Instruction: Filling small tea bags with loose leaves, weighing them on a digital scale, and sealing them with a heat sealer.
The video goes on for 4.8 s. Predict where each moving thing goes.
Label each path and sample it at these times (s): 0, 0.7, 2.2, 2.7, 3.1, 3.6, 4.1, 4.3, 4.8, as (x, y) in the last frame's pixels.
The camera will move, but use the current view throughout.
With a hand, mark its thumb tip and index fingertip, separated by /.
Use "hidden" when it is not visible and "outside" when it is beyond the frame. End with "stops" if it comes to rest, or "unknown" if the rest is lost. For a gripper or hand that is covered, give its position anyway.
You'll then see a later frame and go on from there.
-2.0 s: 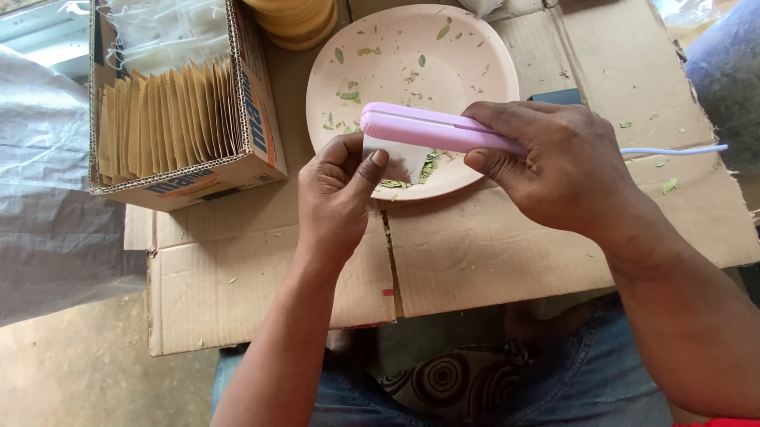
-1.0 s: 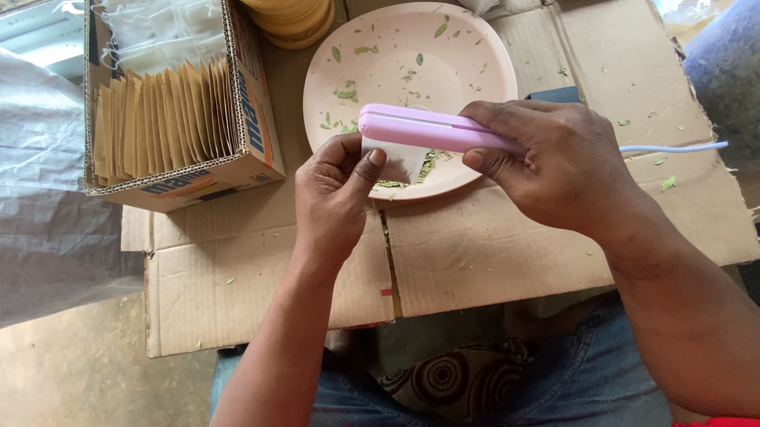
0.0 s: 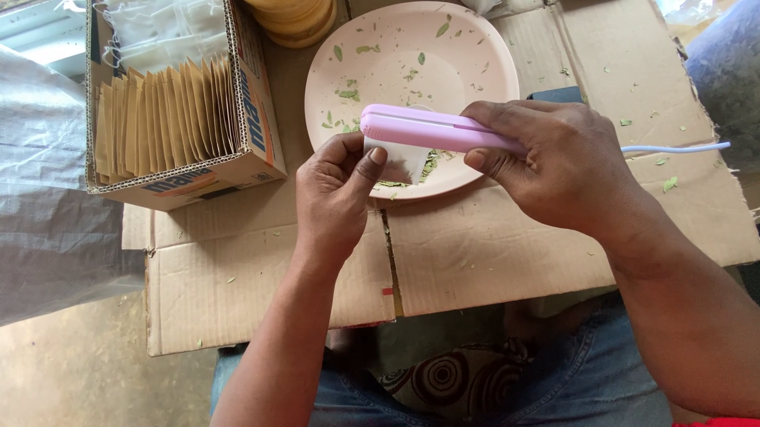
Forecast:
pink heat sealer: (475, 134) (476, 135) (463, 145) (462, 144) (639, 34) (646, 66) (626, 63) stops
white filled tea bag: (398, 159) (397, 160) hidden (385, 148) (372, 145) (374, 185) (364, 202) (364, 205) (370, 216)
left hand: (384, 151)/(384, 137) (385, 153)/(386, 140) (376, 155)/(373, 133) (380, 155)/(379, 136) (368, 154)/(372, 147) (366, 185)/(370, 195) (354, 203)/(343, 208) (356, 202)/(340, 202) (336, 180)/(320, 172)
right hand: (468, 155)/(467, 112) (467, 156)/(467, 112) (448, 159)/(458, 116) (446, 155)/(452, 112) (625, 56)/(648, 43) (620, 74)/(661, 37) outside outside outside

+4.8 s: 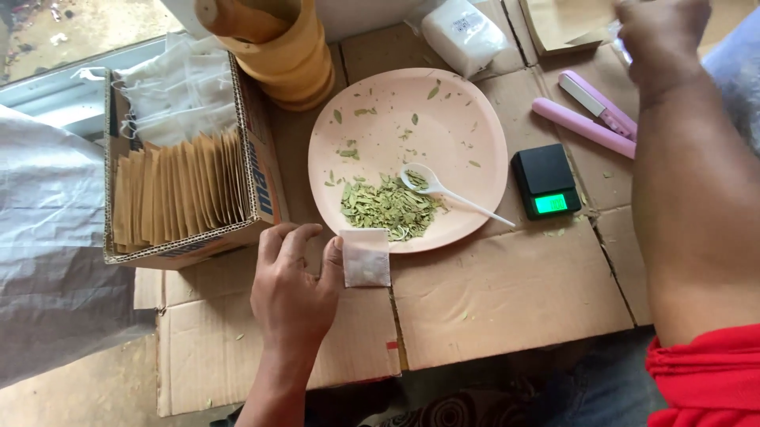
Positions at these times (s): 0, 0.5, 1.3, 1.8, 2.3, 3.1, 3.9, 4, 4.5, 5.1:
brown paper pouch: (570, 20) (487, 65) (393, 221) (399, 235) (396, 231) (394, 249) (395, 209) (401, 210) (386, 226) (387, 234)
left hand: (337, 240)/(321, 231) (359, 224)/(352, 210) (380, 218)/(371, 205) (397, 224)/(391, 194) (390, 226)/(394, 202) (398, 235)/(392, 211) (389, 240)/(355, 174) (418, 264)/(375, 164) (382, 252)/(375, 187) (395, 241)/(386, 189)
right hand: (617, 14)/(652, 12) (554, 47)/(561, 47) (421, 214)/(416, 180) (414, 223)/(434, 221) (413, 244)/(423, 228) (411, 247)/(407, 244) (426, 208)/(434, 232) (419, 215)/(408, 218) (424, 227)/(388, 213) (399, 253)/(391, 240)

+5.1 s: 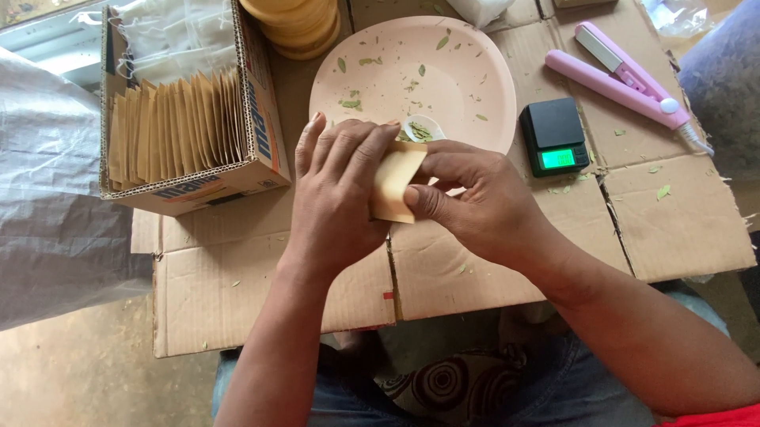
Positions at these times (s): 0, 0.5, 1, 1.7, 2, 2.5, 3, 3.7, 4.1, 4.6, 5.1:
white filled tea bag: (374, 231) (374, 231) (362, 211) (439, 147) (429, 157) (423, 161) (425, 155) (421, 170) (417, 178) (427, 217) (438, 188)
brown paper pouch: (393, 180) (345, 174) (315, 167) (346, 165) (364, 164) (363, 157) (368, 159) (380, 167) (378, 171) (398, 197) (368, 155)
left hand: (401, 185)/(394, 127) (362, 173)/(347, 122) (331, 172)/(324, 119) (348, 160)/(349, 118) (357, 173)/(364, 121) (354, 174)/(362, 114) (362, 183)/(369, 116) (367, 189)/(382, 119) (380, 197)/(385, 124) (370, 212)/(415, 150) (323, 144)/(300, 95)
right hand: (404, 192)/(397, 182) (439, 147)/(432, 143) (360, 202)/(375, 168) (460, 132)/(463, 128) (452, 141)/(456, 139) (445, 146)/(434, 140) (447, 144)/(438, 130) (425, 170)/(425, 155) (430, 207)/(414, 162) (426, 206)/(434, 210) (417, 191)/(389, 166)

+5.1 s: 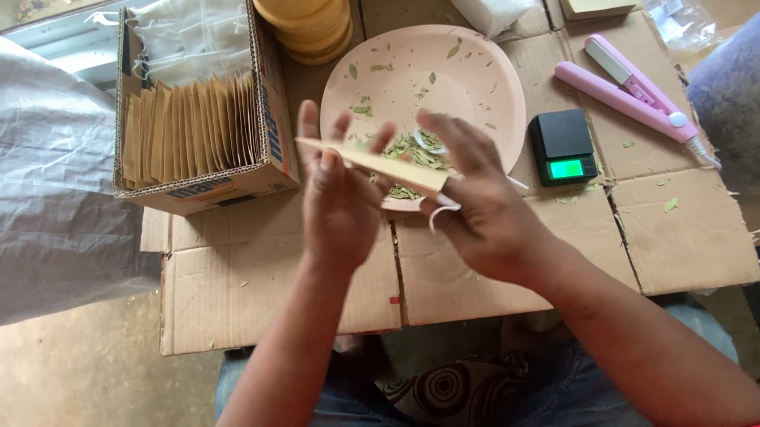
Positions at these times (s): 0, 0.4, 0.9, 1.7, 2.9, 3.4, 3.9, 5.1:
brown paper pouch: (378, 166) (366, 188) (362, 178) (365, 153) (385, 175) (393, 173) (391, 176) (388, 169)
left hand: (333, 155)/(311, 105) (344, 163)/(334, 125) (313, 143)/(336, 122) (307, 132)/(342, 115) (327, 139)/(361, 116) (336, 144)/(363, 119) (334, 144)/(359, 116) (326, 143)/(368, 115)
right hand: (425, 204)/(398, 177) (407, 215)/(384, 175) (407, 226)/(397, 204) (425, 209)/(399, 178) (420, 228)/(407, 199) (421, 229)/(428, 222) (420, 229)/(418, 211) (423, 225)/(418, 212)

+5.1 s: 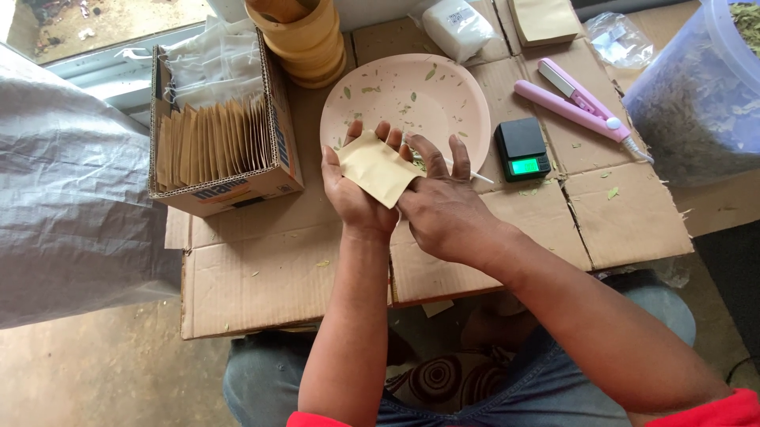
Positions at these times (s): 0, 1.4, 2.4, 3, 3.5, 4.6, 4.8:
left hand: (325, 147)/(359, 124) (308, 151)/(341, 123) (318, 161)/(352, 134) (319, 160)/(353, 134) (326, 162)/(358, 139) stops
right hand: (408, 212)/(403, 203) (407, 196)/(402, 187) (410, 168)/(400, 174) (406, 187)/(387, 181) (408, 201)/(401, 182) (416, 206)/(393, 197) (424, 192)/(393, 180)

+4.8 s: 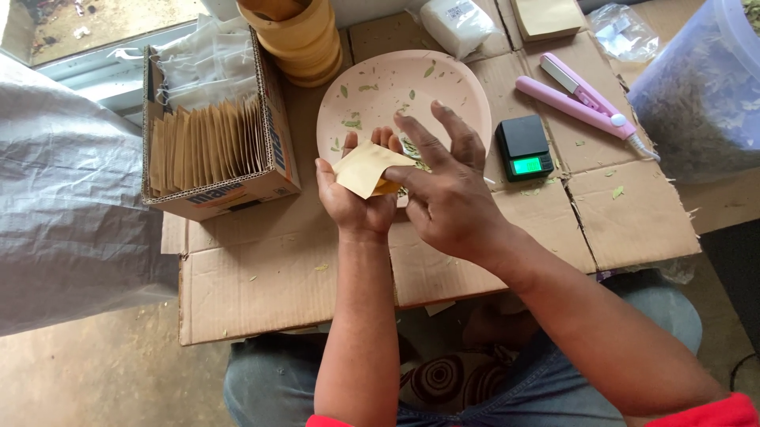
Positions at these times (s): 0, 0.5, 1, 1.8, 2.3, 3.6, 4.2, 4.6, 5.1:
left hand: (317, 161)/(353, 138) (315, 161)/(351, 138) (312, 161)/(348, 137) (322, 154)/(355, 129) (323, 155)/(357, 133) (305, 170)/(348, 138) (314, 169)/(355, 137) (310, 168)/(350, 138) (304, 172)/(345, 139)
right hand: (417, 190)/(386, 178) (419, 186)/(390, 178) (417, 189)/(389, 183) (412, 200)/(400, 150) (417, 199)/(392, 151) (397, 191)/(388, 187) (395, 198)/(391, 197) (396, 199)/(388, 198) (386, 207)/(381, 194)

